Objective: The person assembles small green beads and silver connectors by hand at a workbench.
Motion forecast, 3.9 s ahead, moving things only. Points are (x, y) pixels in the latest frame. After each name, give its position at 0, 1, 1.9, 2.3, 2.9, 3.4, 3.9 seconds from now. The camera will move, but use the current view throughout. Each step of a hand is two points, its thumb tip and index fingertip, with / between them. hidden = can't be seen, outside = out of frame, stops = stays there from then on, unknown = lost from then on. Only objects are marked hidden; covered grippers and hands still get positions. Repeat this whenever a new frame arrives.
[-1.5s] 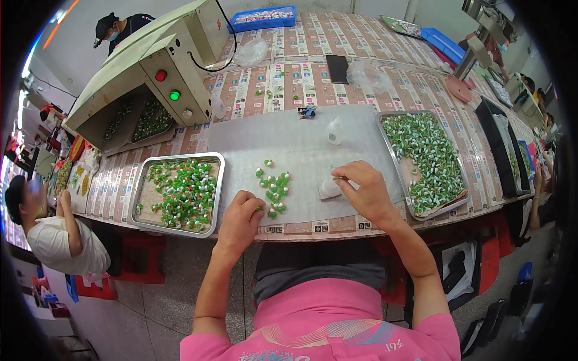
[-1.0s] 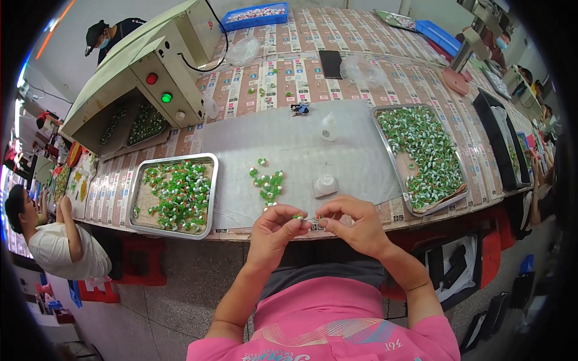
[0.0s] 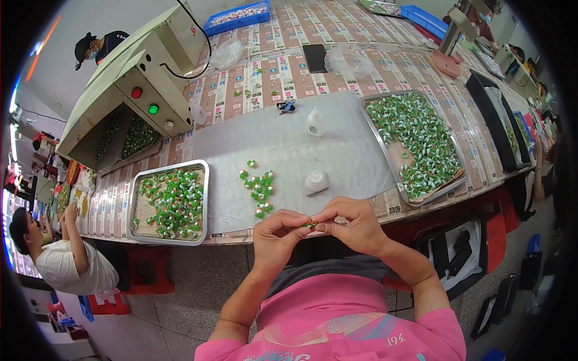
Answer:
green and white bead: (259, 214) (259, 214) (250, 221) (273, 225) (300, 225) (305, 230) (312, 233)
small green-silver connector: hidden hidden (311, 178) (297, 183) (299, 229) (306, 233) (324, 232)
left hand: (309, 229)/(305, 222) (178, 212)/(171, 202) (250, 226)/(244, 215) (262, 236)/(260, 226) (290, 235)/(289, 224) (299, 238)/(299, 230) (310, 235)/(310, 227)
right hand: (320, 228)/(316, 218) (409, 157)/(405, 151) (319, 184)/(314, 174) (305, 184)/(301, 179) (308, 234)/(304, 224) (312, 236)/(307, 226) (332, 233)/(327, 222)

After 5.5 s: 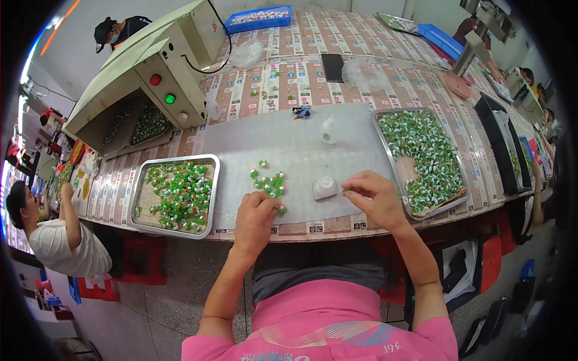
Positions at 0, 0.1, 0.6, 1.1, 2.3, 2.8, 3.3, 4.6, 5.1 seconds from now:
green and white bead: hidden hidden (286, 219) (310, 226) hidden hidden hidden hidden hidden
small green-silver connector: (343, 189) (337, 182) (323, 185) (321, 229) hidden hidden hidden hidden hidden
green and white bead: (282, 210) (282, 210) (282, 210) (282, 210) (282, 210) (282, 210) hidden (298, 224) (309, 228)
small green-silver connector: hidden hidden hidden hidden hidden hidden (370, 200) (310, 191) (317, 228)
left hand: (274, 212)/(279, 203) (271, 210)/(275, 201) (276, 223)/(282, 215) (308, 229)/(313, 220) (248, 210)/(247, 201) (225, 213)/(219, 197) (290, 217)/(292, 208) (282, 231)/(286, 221) (306, 232)/(309, 223)
right hand: (353, 196)/(349, 188) (343, 188)/(339, 180) (330, 191)/(325, 183) (327, 232)/(325, 222) (429, 190)/(427, 181) (431, 184)/(428, 177) (375, 204)/(370, 196) (320, 197)/(314, 188) (324, 231)/(321, 221)

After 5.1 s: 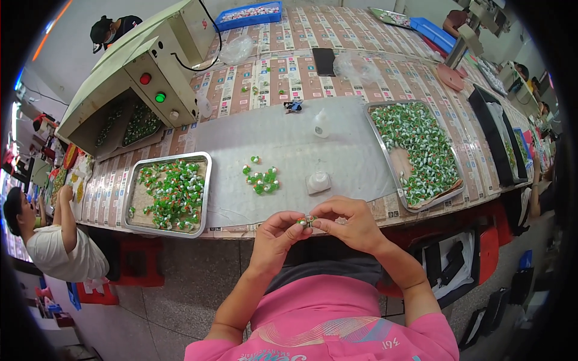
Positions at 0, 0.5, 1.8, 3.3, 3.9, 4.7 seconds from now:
green and white bead: (303, 222) (309, 226) (312, 232) hidden hidden hidden
small green-silver connector: (310, 221) (319, 221) (342, 226) hidden hidden hidden
green and white bead: (247, 170) (247, 170) (247, 170) hidden (280, 211) (303, 217)
small green-silver connector: hidden hidden hidden (353, 195) (319, 175) (306, 218)
left hand: (299, 226)/(302, 216) (310, 227)/(311, 219) (338, 232)/(338, 222) (245, 173)/(248, 166) (271, 215)/(272, 205) (292, 221)/(294, 210)
right hand: (317, 224)/(314, 213) (323, 223)/(319, 218) (349, 230)/(349, 222) (356, 202)/(353, 191) (327, 181)/(322, 172) (316, 217)/(312, 207)

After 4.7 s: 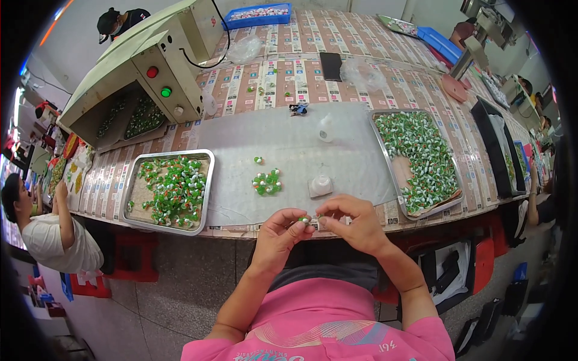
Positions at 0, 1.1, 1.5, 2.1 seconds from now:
green and white bead: (304, 219) (343, 217) hidden hidden
small green-silver connector: (315, 221) (341, 220) hidden hidden
left hand: (301, 223)/(303, 213) (326, 221)/(327, 213) (188, 201)/(178, 191) (248, 187)/(255, 176)
right hand: (325, 221)/(321, 211) (378, 220)/(374, 211) (434, 184)/(433, 178) (389, 200)/(385, 191)

